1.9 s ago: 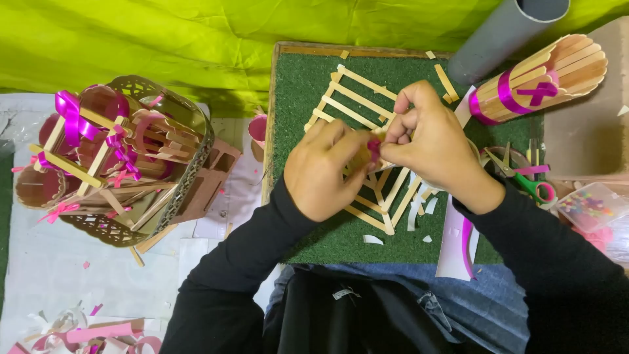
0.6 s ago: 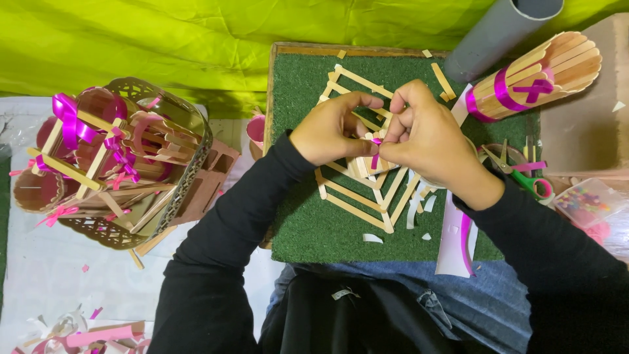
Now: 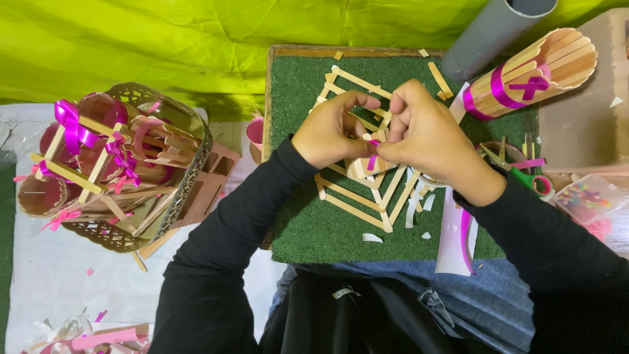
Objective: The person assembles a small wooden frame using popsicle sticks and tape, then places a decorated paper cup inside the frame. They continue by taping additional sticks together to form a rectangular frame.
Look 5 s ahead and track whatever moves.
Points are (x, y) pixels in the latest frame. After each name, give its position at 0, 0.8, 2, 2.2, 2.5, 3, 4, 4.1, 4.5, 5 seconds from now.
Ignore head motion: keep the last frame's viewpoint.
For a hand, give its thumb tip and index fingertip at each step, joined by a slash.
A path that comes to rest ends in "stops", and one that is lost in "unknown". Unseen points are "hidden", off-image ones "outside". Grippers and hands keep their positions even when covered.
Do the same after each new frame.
left hand: (371, 151)/(377, 109) (374, 158)/(381, 121) (376, 156)/(373, 145) (374, 156)/(374, 144) (374, 158)/(374, 144) (373, 156)/(374, 144) (371, 156)/(374, 147) (370, 156)/(374, 147) (364, 152)/(370, 133) (363, 151)/(372, 143)
right hand: (384, 152)/(393, 114) (386, 157)/(394, 130) (389, 160)/(384, 148) (386, 156)/(385, 150) (388, 155)/(381, 156) (388, 149)/(377, 158) (388, 146)/(378, 158) (387, 145)/(378, 158) (383, 146)/(380, 161) (374, 153)/(369, 165)

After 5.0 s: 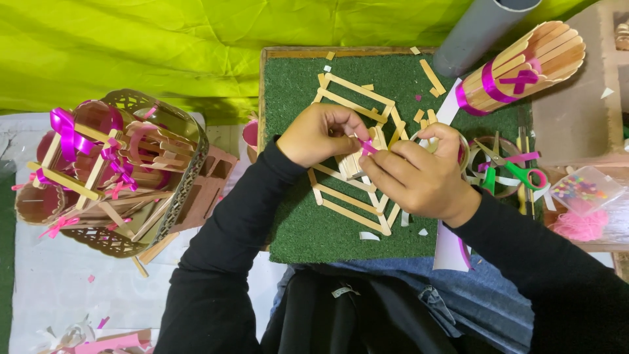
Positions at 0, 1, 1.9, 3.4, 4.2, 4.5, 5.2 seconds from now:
hexagonal popsicle-stick frame with small cup: (359, 152) (359, 152) (359, 149) (374, 43) (367, 9) (372, 4) (361, 2)
small magenta ribbon bow: (368, 148) (368, 147) (367, 149) (389, 109) (372, 68) (375, 73) (368, 65)
left hand: (360, 147)/(369, 138) (360, 155)/(362, 144) (337, 161)/(332, 155) (299, 73)/(282, 34) (308, 45)/(294, 14) (307, 36)/(301, 6) (305, 25)/(302, 10)
right hand: (371, 148)/(366, 160) (372, 159)/(366, 160) (394, 148)/(387, 146) (451, 63)/(462, 27) (436, 34)/outside (443, 26)/outside (437, 20)/outside

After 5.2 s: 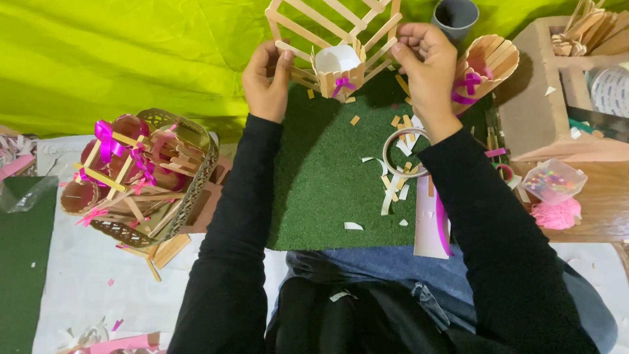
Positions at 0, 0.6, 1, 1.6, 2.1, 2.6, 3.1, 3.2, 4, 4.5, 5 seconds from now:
hexagonal popsicle-stick frame with small cup: (337, 37) (337, 44) (339, 44) (346, 38) (347, 33) (348, 35) (349, 41) (348, 41) (333, 30) (317, 24) (309, 26)
small magenta ribbon bow: (342, 85) (343, 83) (342, 82) (349, 80) (353, 76) (353, 80) (351, 87) (348, 85) (332, 83) (320, 77) (312, 75)
popsicle-stick vase with magenta ribbon bands: (484, 69) (484, 69) (484, 69) (484, 69) (484, 69) (484, 69) (484, 69) (484, 69) (484, 69) (484, 69) (472, 75)
grey plastic pipe: (454, 20) (454, 20) (454, 20) (454, 20) (454, 20) (454, 20) (454, 20) (454, 20) (458, 18) (424, 44) (388, 75)
left hand: (290, 55)/(287, 44) (295, 63)/(285, 43) (299, 69)/(282, 43) (284, 65)/(280, 49) (287, 69)/(283, 56) (288, 70)/(283, 57) (291, 69)/(286, 57) (296, 71)/(287, 52) (281, 61)/(282, 50) (267, 61)/(269, 49) (258, 61)/(261, 47)
right hand: (396, 48)/(399, 30) (393, 63)/(398, 40) (388, 66)/(391, 50) (394, 63)/(395, 55) (397, 58)/(398, 51) (399, 61)/(399, 53) (393, 66)/(396, 58) (391, 68)/(397, 60) (429, 41)/(429, 17) (417, 40)/(413, 27) (493, 83)/(508, 65)

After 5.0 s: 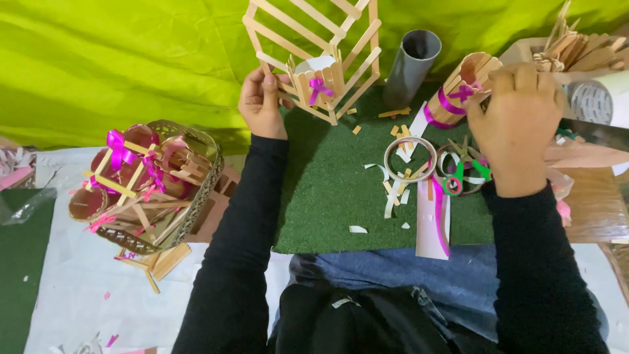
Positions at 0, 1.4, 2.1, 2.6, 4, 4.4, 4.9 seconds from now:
hexagonal popsicle-stick frame with small cup: (316, 47) (287, 15) (345, 12) (384, 19) (314, 60) (313, 58) (317, 63)
small magenta ribbon bow: (318, 89) (298, 24) (354, 27) (401, 48) (315, 91) (310, 88) (316, 95)
popsicle-stick vase with magenta ribbon bands: (463, 89) (313, 100) (313, 100) (313, 100) (230, 155) (244, 159) (355, 181)
left hand: (269, 77)/(272, 65) (216, 30)/(215, 12) (272, 25)/(271, 2) (325, 102)/(270, 47) (261, 166)/(179, 140) (274, 175)/(188, 139) (378, 218)/(329, 128)
right hand: (481, 96)/(494, 81) (341, 103)/(336, 81) (404, 40)/(405, 29) (434, 54)/(436, 51) (356, 97)/(356, 91) (357, 99)/(363, 81) (411, 130)/(415, 72)

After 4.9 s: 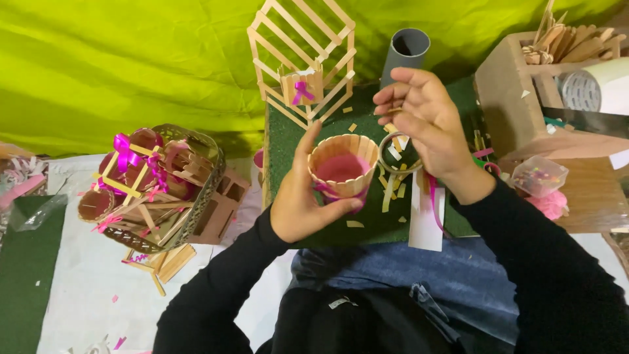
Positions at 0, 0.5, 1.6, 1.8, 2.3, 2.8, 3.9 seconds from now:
hexagonal popsicle-stick frame with small cup: (303, 61) (303, 61) (293, 49) (298, 44) (299, 43) (298, 44) (338, 54)
small magenta ribbon bow: (302, 91) (302, 91) (294, 87) (305, 79) (304, 78) (302, 84) hidden
popsicle-stick vase with magenta ribbon bands: (342, 172) (454, 139) (452, 62) (453, 62) (454, 62) (446, 60) (446, 60)
grey plastic pipe: (404, 59) (404, 59) (404, 59) (404, 59) (404, 59) (404, 59) (327, 61)
left hand: (364, 207)/(315, 121) (446, 180)/(409, 87) (251, 65)/(255, 59) (257, 59)/(261, 54) (260, 60)/(258, 47) (241, 87)/(221, 75) (308, 89)/(291, 50)
right hand: (394, 122)/(396, 67) (448, 159)/(496, 84) (447, 71)/(509, 24) (446, 71)/(509, 24) (442, 73)/(505, 22) (443, 63)/(506, 25) (368, 91)/(390, 44)

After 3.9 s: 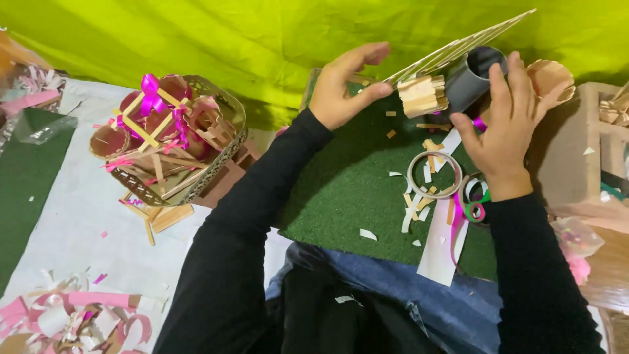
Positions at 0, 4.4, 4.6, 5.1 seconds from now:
hexagonal popsicle-stick frame with small cup: (437, 64) (157, 147) stops
left hand: (389, 92)/(384, 45) (106, 179)/(94, 170) (96, 180)/(82, 173) (397, 191)/(405, 175)
right hand: (451, 110)/(492, 66) (481, 116)/(481, 117) (488, 124)/(487, 123) (502, 174)/(506, 150)

